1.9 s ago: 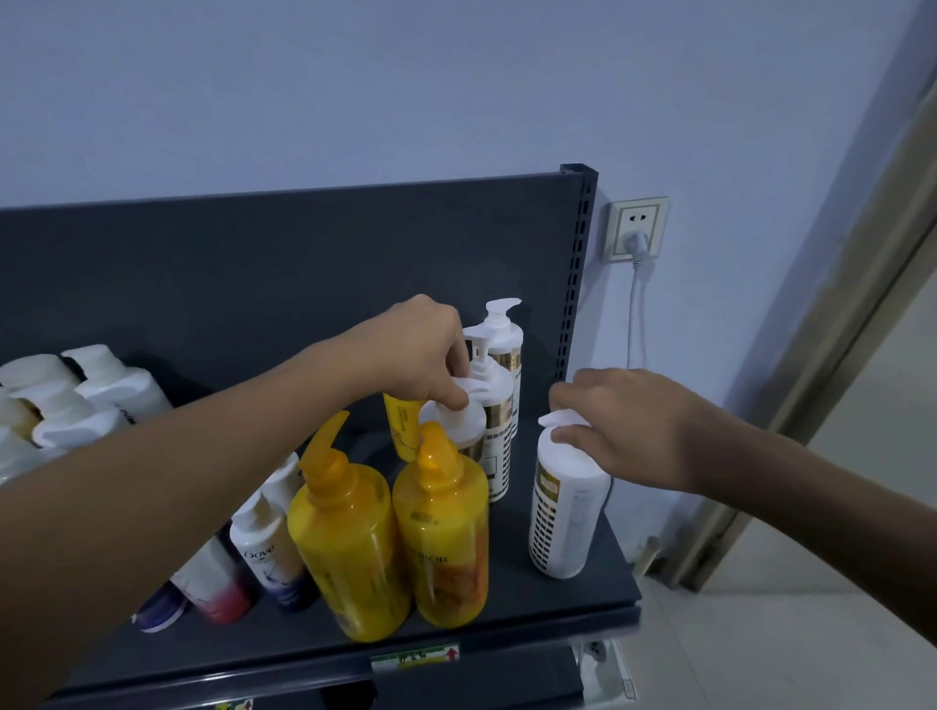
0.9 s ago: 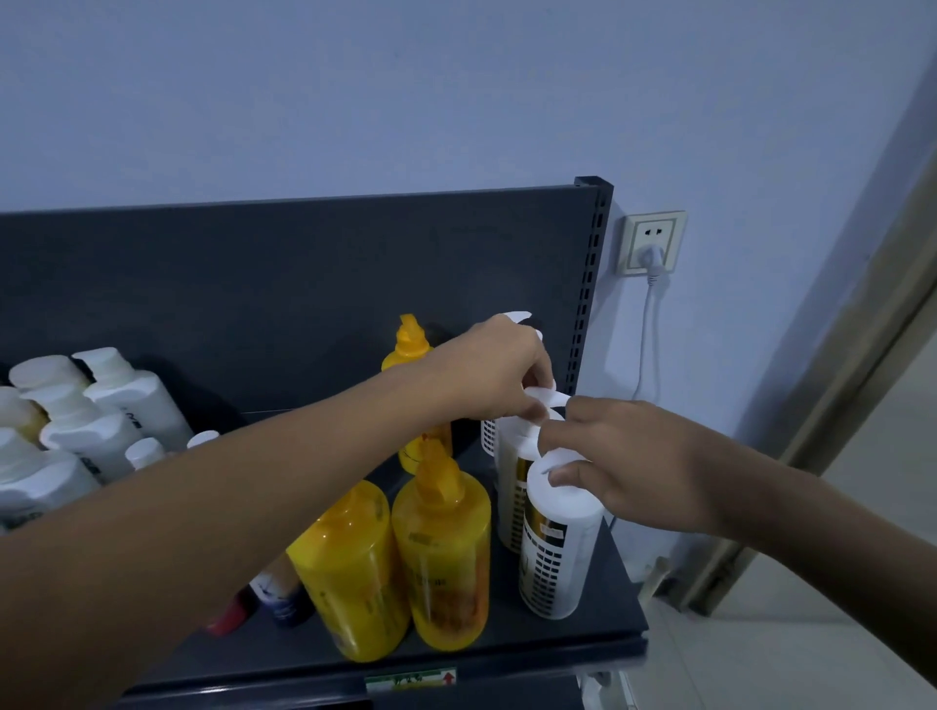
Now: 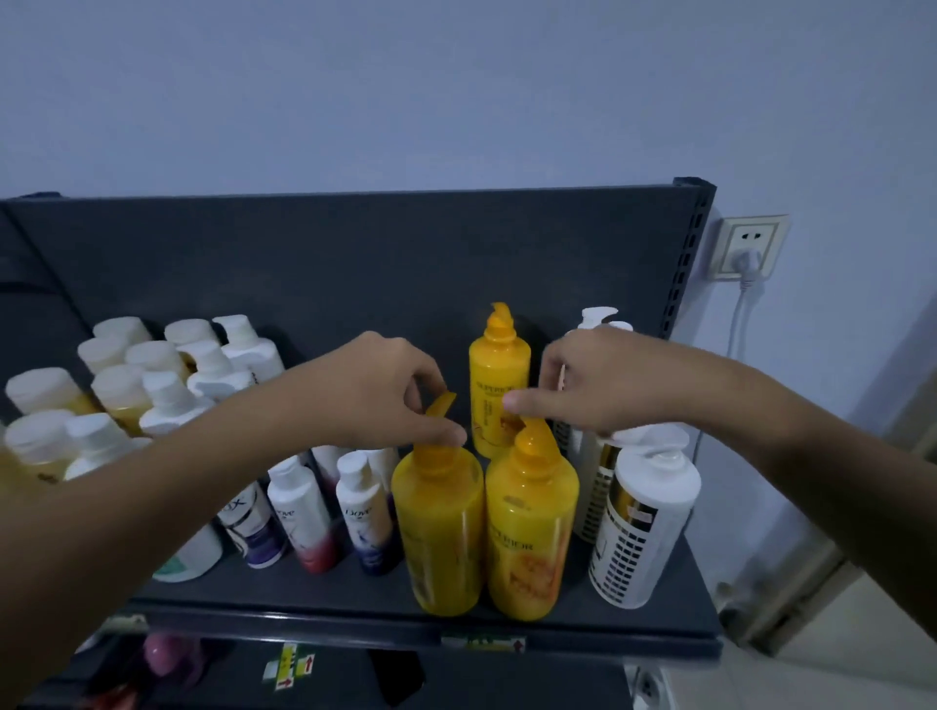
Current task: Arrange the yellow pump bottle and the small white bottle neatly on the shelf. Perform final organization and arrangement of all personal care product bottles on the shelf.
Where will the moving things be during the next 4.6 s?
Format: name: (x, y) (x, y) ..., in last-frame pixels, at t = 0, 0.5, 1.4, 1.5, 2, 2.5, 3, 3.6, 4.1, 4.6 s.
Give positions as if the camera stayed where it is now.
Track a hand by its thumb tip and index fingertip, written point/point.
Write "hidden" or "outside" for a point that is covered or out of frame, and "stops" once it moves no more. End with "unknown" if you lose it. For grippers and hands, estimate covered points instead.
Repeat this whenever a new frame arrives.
yellow pump bottle: (439, 527) (439, 526) (495, 503) (493, 504) (479, 477) stops
yellow pump bottle: (530, 530) (517, 492) (518, 400) (517, 398) (467, 413) stops
yellow Herbal bottle with white cap: (51, 454) (51, 454) (51, 454) (51, 454) (51, 454) (51, 454) (38, 495) (71, 501) (72, 498) (86, 497)
left hand: (469, 431)/(442, 410) (459, 438)/(418, 439) (503, 414)/(505, 385) (502, 415)/(502, 384) (223, 354)/(236, 345) outside outside outside/(5, 401) stops
right hand: (502, 397)/(556, 410) (506, 390)/(523, 395) (489, 355)/(490, 347) (488, 357)/(498, 351) (260, 337)/(293, 325) outside/(5, 369) outside/(35, 408) outside/(63, 429) outside/(24, 440) outside/(38, 403)

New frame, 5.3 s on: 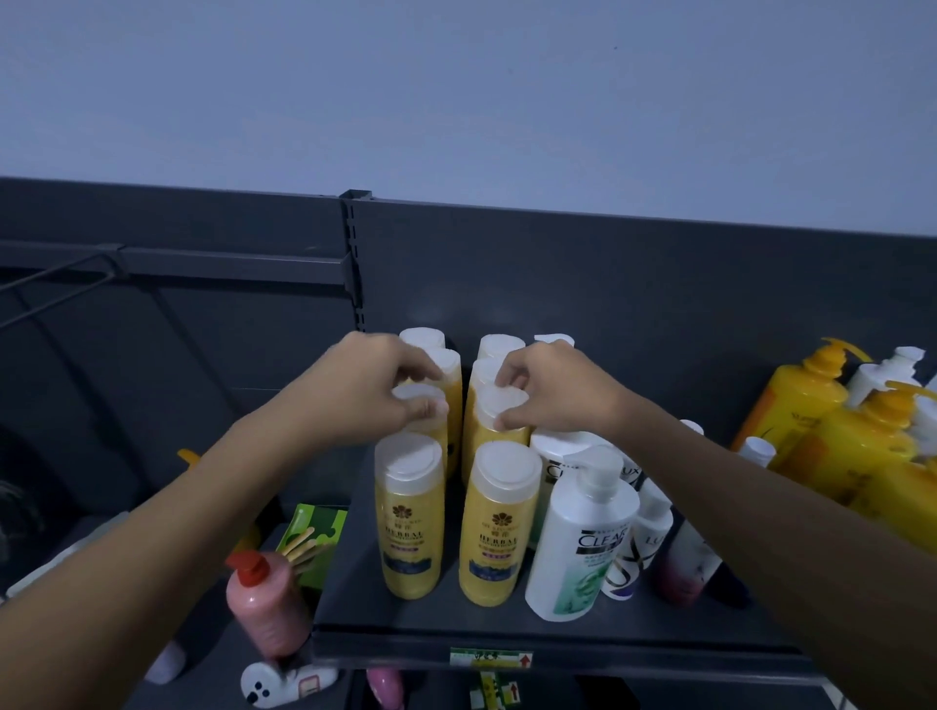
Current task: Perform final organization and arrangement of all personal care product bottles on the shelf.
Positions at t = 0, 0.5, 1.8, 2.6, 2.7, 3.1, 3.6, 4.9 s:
left hand: (449, 406)/(446, 373) (431, 422)/(442, 390) (440, 380)/(458, 358) (426, 374)/(455, 359) (433, 368)/(457, 351) (412, 330)/(441, 326) (413, 337)/(452, 332) (585, 414)/(596, 388)
right hand: (496, 425)/(499, 385) (494, 432)/(493, 402) (495, 384)/(471, 356) (491, 383)/(464, 356) (493, 362)/(469, 341) (518, 343)/(471, 332) (510, 342)/(468, 333) (601, 474)/(592, 441)

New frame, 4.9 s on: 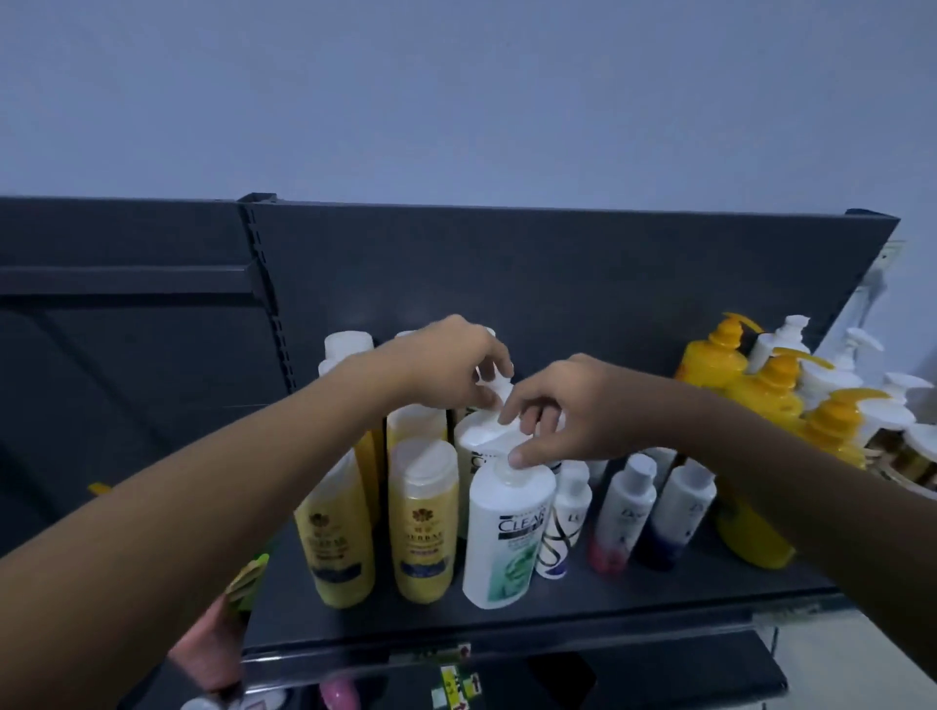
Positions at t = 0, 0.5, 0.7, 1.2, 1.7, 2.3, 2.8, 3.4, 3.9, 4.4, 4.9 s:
small white Lux bottle: hidden hidden hidden (562, 444) (562, 444) hidden hidden (580, 444) (578, 448) (585, 449) (593, 454)
left hand: (499, 402)/(511, 375) (498, 413)/(516, 399) (498, 415)/(518, 401) (485, 354)/(502, 355) (492, 369)/(510, 361) (599, 474)/(591, 449) (612, 492)/(598, 461) (581, 414)/(573, 391) (566, 418)/(561, 412) (570, 417)/(564, 412) (670, 429)/(677, 422)
right hand: (508, 458)/(503, 427) (493, 465)/(514, 449) (493, 465)/(502, 441) (511, 381)/(505, 365) (499, 404)/(489, 388) (637, 487)/(617, 459) (640, 495)/(619, 469) (611, 418)/(597, 397) (609, 435)/(595, 414) (630, 421)/(617, 393) (697, 477)/(694, 456)

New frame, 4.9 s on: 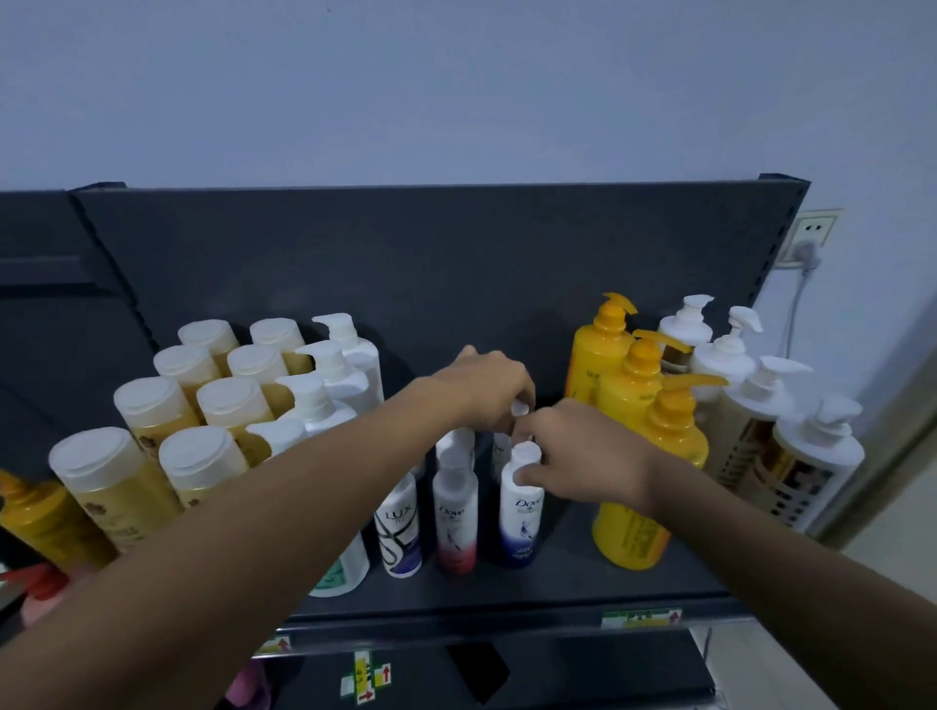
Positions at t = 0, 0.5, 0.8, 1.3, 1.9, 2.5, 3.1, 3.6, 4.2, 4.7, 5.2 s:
white pump bottle with gold label: (798, 471) (798, 471) (798, 471) (798, 471) (798, 471) (798, 471) (798, 471) (798, 471) (820, 483) (801, 489) (771, 487)
white pump bottle with gold label: (744, 429) (744, 429) (744, 429) (744, 429) (744, 429) (744, 429) (744, 429) (744, 429) (771, 436) (750, 446) (730, 430)
yellow pump bottle: (649, 490) (649, 490) (649, 490) (653, 485) (634, 481) (618, 487) stops
yellow pump bottle: (625, 398) (625, 398) (625, 398) (615, 419) (587, 410) (597, 418) stops
yellow pump bottle: (596, 359) (596, 359) (596, 359) (596, 359) (596, 359) (596, 359) (614, 336) (585, 347) (648, 330) stops
small white and blue Dove bottle: (521, 507) (516, 510) (519, 511) (515, 524) stops
left hand: (513, 419)/(528, 412) (511, 417)/(523, 423) (512, 404)/(534, 382) (649, 370)/(633, 321) (627, 372)/(606, 357) (579, 325)/(585, 302) (625, 337)/(609, 302) (600, 336)/(594, 293) (778, 371)/(790, 345) (771, 371)/(776, 365) (754, 365)/(750, 378)
right hand: (514, 471)/(521, 448) (507, 468)/(508, 435) (517, 469)/(522, 434) (659, 394)/(655, 360) (632, 414)/(645, 393) (625, 369)/(620, 355) (713, 383)/(690, 368) (728, 385)/(719, 373) (820, 427)/(809, 390) (809, 419)/(781, 396) (781, 417)/(761, 399)

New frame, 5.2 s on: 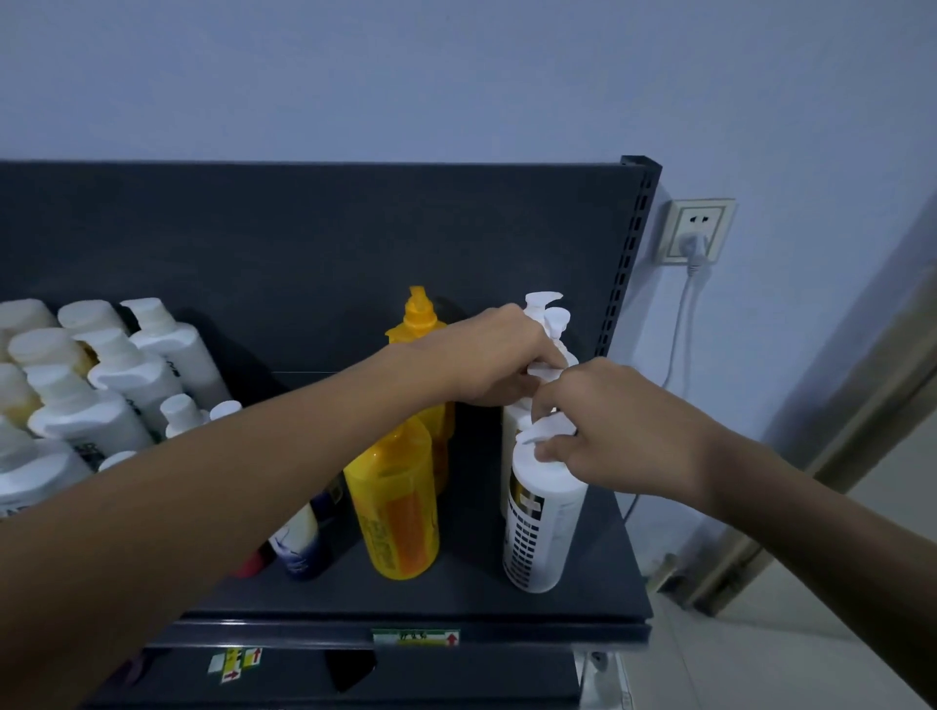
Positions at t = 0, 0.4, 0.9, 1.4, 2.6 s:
white pump bottle with gold label: (515, 447) (517, 425) (533, 421) stops
white pump bottle with gold label: (506, 339) (506, 339) (506, 339) (542, 357) (532, 358)
left hand: (540, 377)/(539, 390) (525, 380)/(551, 360) (524, 317)/(523, 294) (522, 304)/(523, 307) (516, 302)/(523, 317)
right hand: (530, 440)/(528, 416) (519, 441)/(524, 421) (545, 306)/(572, 303) (546, 315)/(556, 317) (537, 311)/(531, 300)

